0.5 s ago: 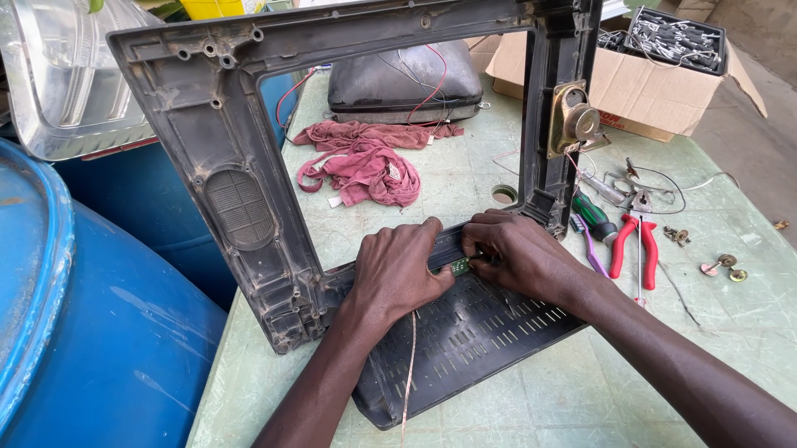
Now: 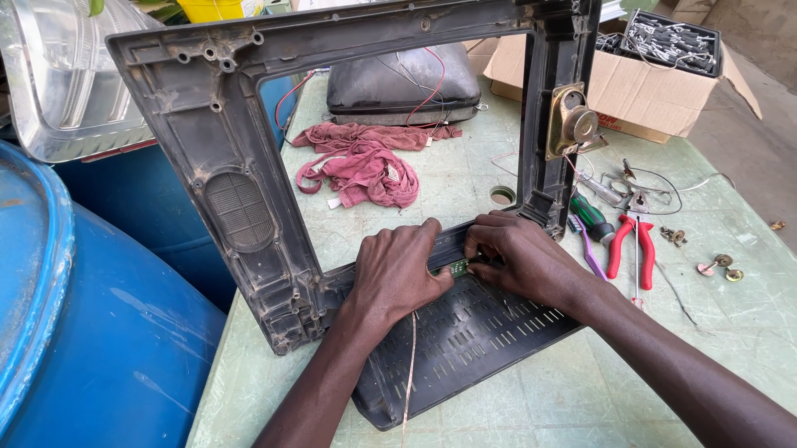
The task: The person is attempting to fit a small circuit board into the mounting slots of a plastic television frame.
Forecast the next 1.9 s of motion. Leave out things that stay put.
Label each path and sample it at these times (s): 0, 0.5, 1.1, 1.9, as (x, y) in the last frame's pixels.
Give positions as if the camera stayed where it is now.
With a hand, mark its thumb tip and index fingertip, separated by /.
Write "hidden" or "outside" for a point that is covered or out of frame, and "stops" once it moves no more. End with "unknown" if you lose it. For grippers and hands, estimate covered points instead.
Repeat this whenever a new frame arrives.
right hand: (472, 273)/(477, 262) (474, 267)/(483, 268) (476, 276)/(486, 273) (481, 223)/(482, 231)

